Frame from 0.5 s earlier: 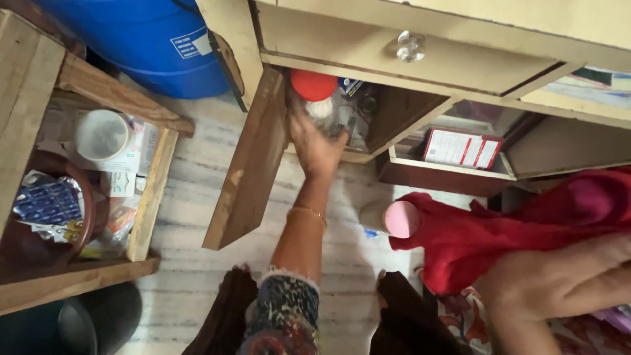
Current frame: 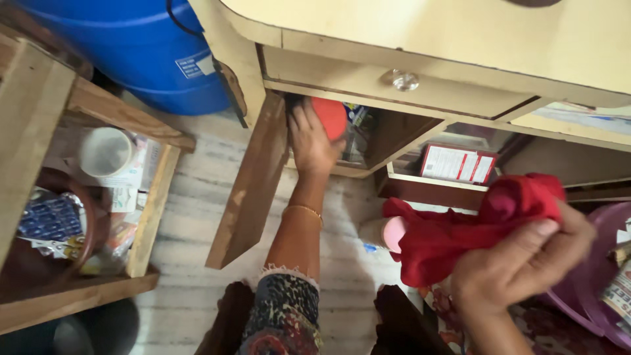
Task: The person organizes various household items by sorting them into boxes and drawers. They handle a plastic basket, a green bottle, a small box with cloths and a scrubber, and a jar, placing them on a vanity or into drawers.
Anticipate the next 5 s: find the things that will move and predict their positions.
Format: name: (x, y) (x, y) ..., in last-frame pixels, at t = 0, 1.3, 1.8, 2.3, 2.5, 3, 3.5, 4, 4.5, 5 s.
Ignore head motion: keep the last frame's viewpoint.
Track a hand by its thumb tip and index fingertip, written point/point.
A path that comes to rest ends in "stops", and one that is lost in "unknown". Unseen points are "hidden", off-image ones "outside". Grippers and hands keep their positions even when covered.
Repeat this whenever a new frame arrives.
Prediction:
clear plastic jar: (323, 133) hidden hidden (315, 217) (303, 211) (320, 222) (330, 247) (234, 259) stops
red jar lid: (329, 117) hidden hidden hidden hidden (342, 257) (359, 294) (345, 238) (323, 230) (320, 258)
red cloth: (473, 229) (372, 263) (368, 253) (366, 257) (366, 254) (372, 240) (389, 252) (384, 229) (372, 246) (356, 260)
left hand: (345, 141)/(307, 100) (392, 316)/(382, 247) (388, 295)/(363, 244) (362, 281)/(345, 259) (361, 285)/(353, 267) (355, 275)/(319, 245) (391, 330)/(301, 265) (368, 227)/(324, 217) (336, 239)/(300, 225) (339, 265)/(303, 252)
right hand: (547, 225)/(540, 206) (369, 304)/(394, 232) (369, 253)/(383, 219) (361, 285)/(399, 240) (347, 262)/(388, 223) (375, 231)/(379, 217) (390, 228)/(365, 211) (362, 220)/(339, 214) (338, 239)/(345, 231) (317, 281)/(318, 240)

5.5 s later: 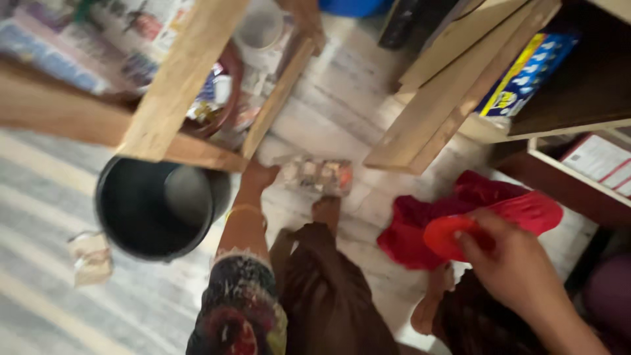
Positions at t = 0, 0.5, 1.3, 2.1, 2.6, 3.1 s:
clear plastic jar: (315, 176) (324, 192) (399, 186) (388, 179) (394, 174) (406, 171)
red jar lid: (454, 238) (462, 216) (474, 180) (400, 174) (412, 169) (427, 163)
left hand: (282, 169)/(252, 150) (302, 199)/(297, 198) (394, 207)/(394, 206) (406, 196)/(392, 152) (406, 191)/(402, 146) (411, 188)/(402, 157)
right hand: (464, 238)/(469, 219) (469, 222)/(480, 216) (460, 193)/(482, 163) (394, 196)/(391, 170) (401, 184)/(403, 162) (407, 156)/(431, 145)

